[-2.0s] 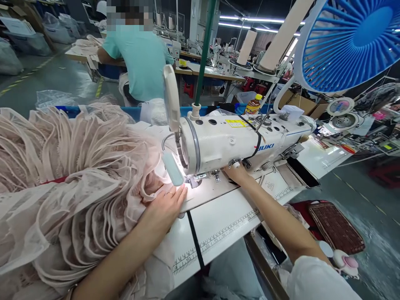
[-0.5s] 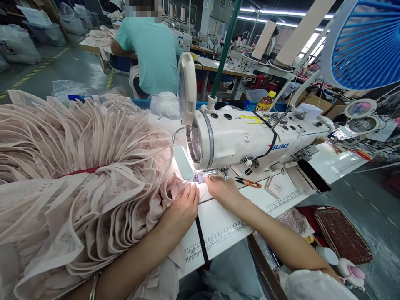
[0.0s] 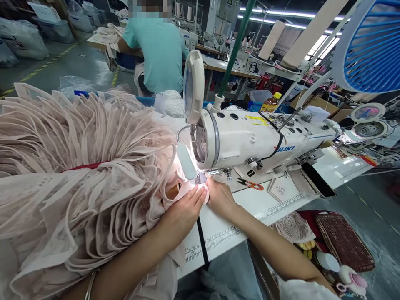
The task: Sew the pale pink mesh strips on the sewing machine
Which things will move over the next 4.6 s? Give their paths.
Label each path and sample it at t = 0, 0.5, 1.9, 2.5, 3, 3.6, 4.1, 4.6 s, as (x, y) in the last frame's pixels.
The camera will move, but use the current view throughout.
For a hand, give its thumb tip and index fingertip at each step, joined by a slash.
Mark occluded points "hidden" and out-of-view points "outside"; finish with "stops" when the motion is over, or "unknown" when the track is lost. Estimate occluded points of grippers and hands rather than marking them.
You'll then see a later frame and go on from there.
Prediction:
left hand: (193, 202)/(207, 191) (193, 202)/(203, 190) (196, 197)/(204, 187) (195, 193)/(202, 185) (192, 193)/(198, 186) (189, 185)/(193, 190) (189, 194)/(202, 190) (193, 193)/(195, 197)
right hand: (207, 190)/(206, 187) (206, 192)/(205, 190) (211, 185)/(199, 181) (210, 183)/(199, 182) (211, 184)/(199, 181) (213, 187)/(198, 182) (206, 188)/(204, 190) (206, 185)/(204, 192)

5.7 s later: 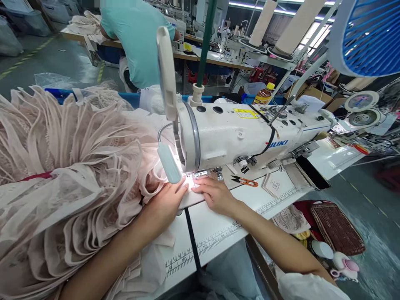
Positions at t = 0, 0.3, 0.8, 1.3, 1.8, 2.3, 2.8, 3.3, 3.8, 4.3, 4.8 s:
pale pink mesh strip: (187, 185) (187, 184) (184, 179) (164, 170) (160, 169) (157, 168) (156, 168) (156, 168) hidden hidden hidden
pale pink mesh strip: hidden hidden hidden hidden hidden hidden hidden (175, 198) (169, 191) (173, 187) (183, 186)
left hand: (174, 197)/(190, 186) (181, 192)/(187, 186) (176, 193)/(183, 192) (178, 191)/(181, 191) (185, 187)/(180, 181) (180, 193)/(179, 192) unknown
right hand: (204, 189)/(191, 193) (202, 188)/(190, 189) (201, 186)/(189, 182) (204, 183)/(193, 179) (202, 183)/(195, 186) (203, 183)/(191, 180) (205, 184)/(192, 179) (206, 185)/(191, 180) (200, 186)/(191, 181) (229, 166)/(225, 167) (202, 185)/(201, 184)

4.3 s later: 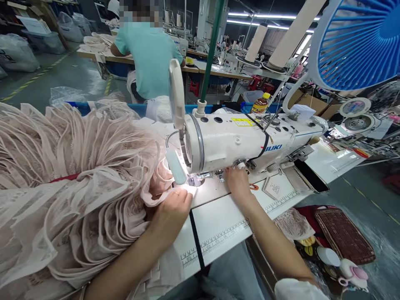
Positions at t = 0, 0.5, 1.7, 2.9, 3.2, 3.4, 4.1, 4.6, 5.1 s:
pale pink mesh strip: (178, 189) (187, 189) (179, 191) (179, 190) (178, 189) (178, 189) (179, 188) (187, 187) (190, 186)
left hand: (182, 201)/(187, 206) (182, 199)/(187, 192) (188, 206)/(197, 194) (191, 201)/(200, 190) (191, 200)/(198, 190) (191, 200)/(198, 189) (190, 199)/(197, 187) (178, 197)/(190, 194) (178, 202)/(191, 185)
right hand: (230, 170)/(226, 171) (205, 188)/(204, 187) (203, 191)/(199, 188) (205, 187)/(195, 183) (206, 186)/(194, 183) (204, 186)/(194, 184) (204, 186)/(194, 184) (207, 188)/(193, 187) (209, 189)/(195, 185)

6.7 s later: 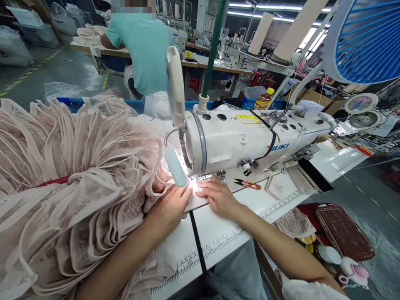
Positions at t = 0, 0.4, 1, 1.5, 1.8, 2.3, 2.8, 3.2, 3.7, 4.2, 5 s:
pale pink mesh strip: (191, 187) (191, 186) (186, 184) (165, 175) (162, 172) (159, 170) (160, 172) (160, 172) (160, 172) hidden hidden
pale pink mesh strip: hidden hidden hidden hidden hidden hidden (174, 257) (169, 267) (168, 264) (189, 208) (191, 194)
left hand: (181, 200)/(192, 195) (179, 197)/(192, 188) (179, 197)/(187, 192) (185, 192)/(184, 193) (186, 187)/(185, 189) (188, 188)/(187, 185) (163, 257)/(169, 236) (157, 292)/(167, 257) (156, 266)/(166, 256) (172, 206)/(177, 208) (179, 210)/(197, 198)
right hand: (207, 193)/(197, 197) (207, 192)/(196, 194) (206, 190)/(193, 186) (208, 187)/(197, 184) (207, 184)/(195, 184) (208, 186)/(197, 184) (208, 187)/(194, 183) (211, 188)/(195, 183) (213, 190)/(192, 180) (196, 192)/(193, 187) (209, 187)/(210, 193)

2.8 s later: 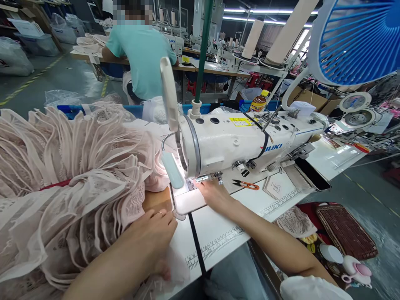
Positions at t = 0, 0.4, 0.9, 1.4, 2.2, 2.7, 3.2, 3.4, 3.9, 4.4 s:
pale pink mesh strip: (173, 258) (169, 268) (167, 265) (188, 210) (189, 195) (182, 194) (186, 193) (186, 195) (183, 195) (179, 195)
left hand: (162, 259)/(168, 238) (157, 294)/(166, 259) (155, 268)/(165, 258) (170, 208)/(176, 210) (177, 212)/(196, 200) (186, 204)/(189, 202) (184, 207)/(195, 196) (185, 211)/(196, 198) (185, 207)/(195, 196) (184, 206)/(200, 196)
right hand: (206, 189)/(192, 185) (209, 190)/(194, 185) (211, 191)/(191, 182) (194, 193)/(192, 189) (207, 189)/(208, 194) unknown

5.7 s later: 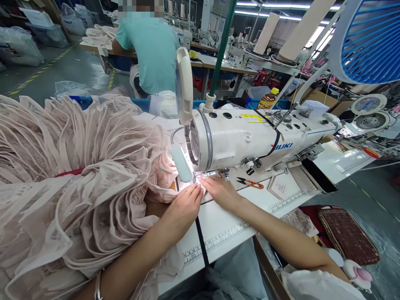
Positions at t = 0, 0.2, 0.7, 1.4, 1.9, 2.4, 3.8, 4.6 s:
pale pink mesh strip: (182, 188) (181, 188) (181, 188) (180, 187) (191, 181) (193, 182) (195, 183) (196, 183)
left hand: (194, 198)/(203, 191) (195, 199)/(204, 188) (195, 197)/(203, 187) (193, 195)/(201, 185) (181, 197)/(192, 193) unknown
right hand: (208, 184)/(199, 184) (210, 184)/(199, 180) (211, 184)/(199, 181) (208, 183)/(198, 182) (210, 184)/(197, 183) (212, 186)/(198, 184) (210, 190)/(200, 194) (210, 189)/(198, 188)

